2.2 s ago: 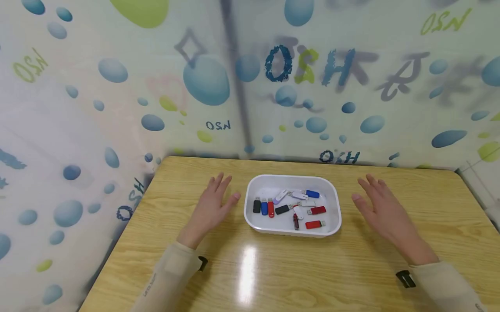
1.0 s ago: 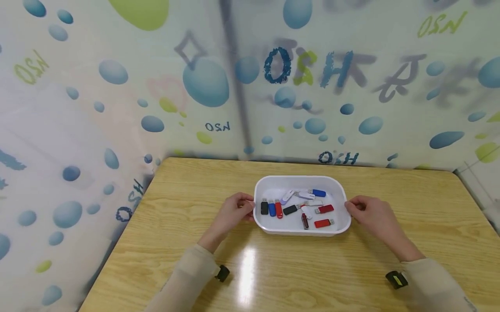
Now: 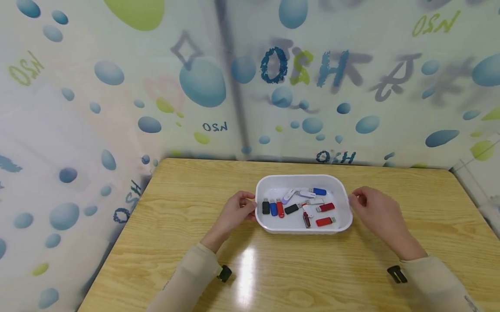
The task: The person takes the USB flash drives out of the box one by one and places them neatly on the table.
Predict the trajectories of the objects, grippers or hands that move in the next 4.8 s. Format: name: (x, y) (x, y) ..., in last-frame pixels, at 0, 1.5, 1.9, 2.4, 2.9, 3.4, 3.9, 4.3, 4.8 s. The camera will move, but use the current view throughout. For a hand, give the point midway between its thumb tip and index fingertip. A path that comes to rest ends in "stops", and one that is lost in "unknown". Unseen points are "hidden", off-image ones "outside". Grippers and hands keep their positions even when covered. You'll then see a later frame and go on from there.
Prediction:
red and silver swivel USB drive: (306, 220) (304, 219) (305, 210) (309, 211) (333, 214) (365, 216) (379, 238) (382, 239) (378, 241)
right hand: (348, 200) (301, 222) (301, 218) (304, 214) (328, 210) (358, 213) (372, 235) (375, 238) (374, 240)

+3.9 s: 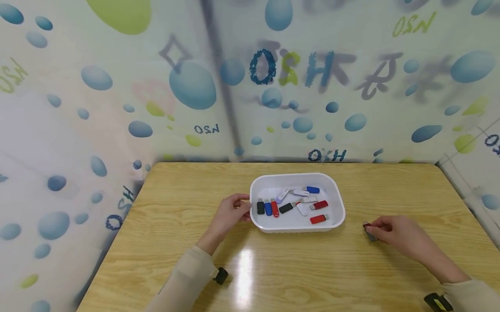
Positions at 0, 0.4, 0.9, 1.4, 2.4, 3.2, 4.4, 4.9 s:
red and silver swivel USB drive: (370, 232) (372, 234) (369, 236) (369, 233) (377, 246) stops
white USB drive with red trim: (302, 209) (302, 209) (302, 209) (302, 209) (302, 209) (302, 209) (305, 203) (316, 196)
right hand: (364, 230) (367, 233) (366, 235) (368, 240) (352, 218) (301, 204) (303, 207) (312, 202)

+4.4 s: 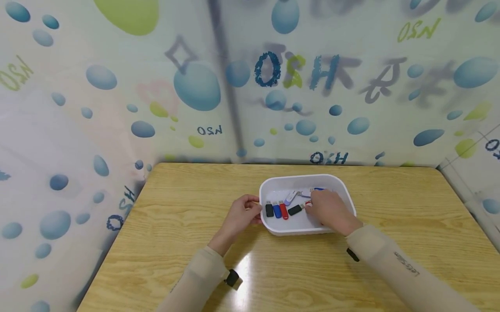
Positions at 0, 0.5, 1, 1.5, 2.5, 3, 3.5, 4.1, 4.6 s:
white USB drive with red trim: (309, 205) (320, 198) (351, 200) (379, 211) (398, 239) (394, 246) (395, 246) (394, 246) (396, 250)
right hand: (306, 209) (315, 204) (344, 206) (371, 216) (392, 242) (391, 248) (392, 249) (392, 250) (385, 228)

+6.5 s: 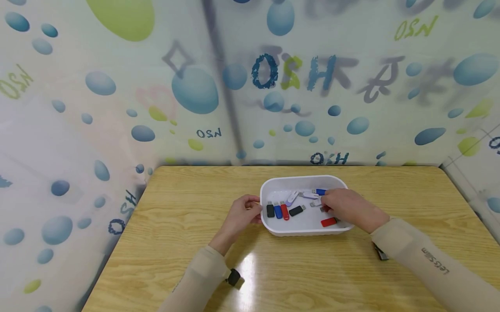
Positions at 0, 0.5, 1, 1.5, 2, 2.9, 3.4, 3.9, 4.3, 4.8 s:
dark red USB drive: (326, 208) (326, 208) (328, 205) (350, 206) (384, 215) (419, 236) (414, 246) (413, 247) (413, 249) (414, 253)
right hand: (323, 212) (323, 212) (323, 211) (343, 211) (376, 221) (413, 241) (408, 247) (408, 251) (407, 251) (413, 239)

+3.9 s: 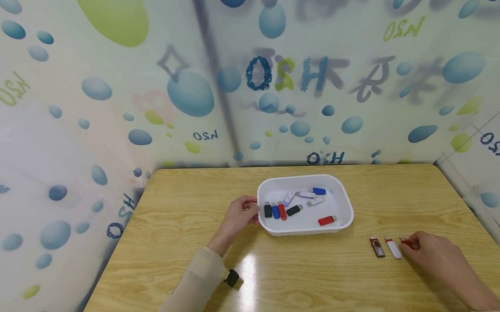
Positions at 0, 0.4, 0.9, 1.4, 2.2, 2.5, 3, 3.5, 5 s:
right hand: (404, 248) (402, 247) (408, 236) (385, 215) (352, 203) (339, 206) (319, 212) (317, 223) (317, 213)

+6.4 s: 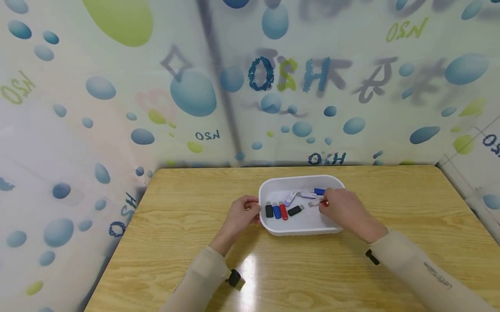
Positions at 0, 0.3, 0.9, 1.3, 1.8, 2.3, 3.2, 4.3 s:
bright red USB drive: (325, 202) (336, 200) (379, 209) (407, 218) (430, 234) (426, 240) (422, 245) (424, 249)
right hand: (320, 208) (330, 205) (370, 211) (399, 221) (424, 237) (420, 243) (418, 247) (421, 231)

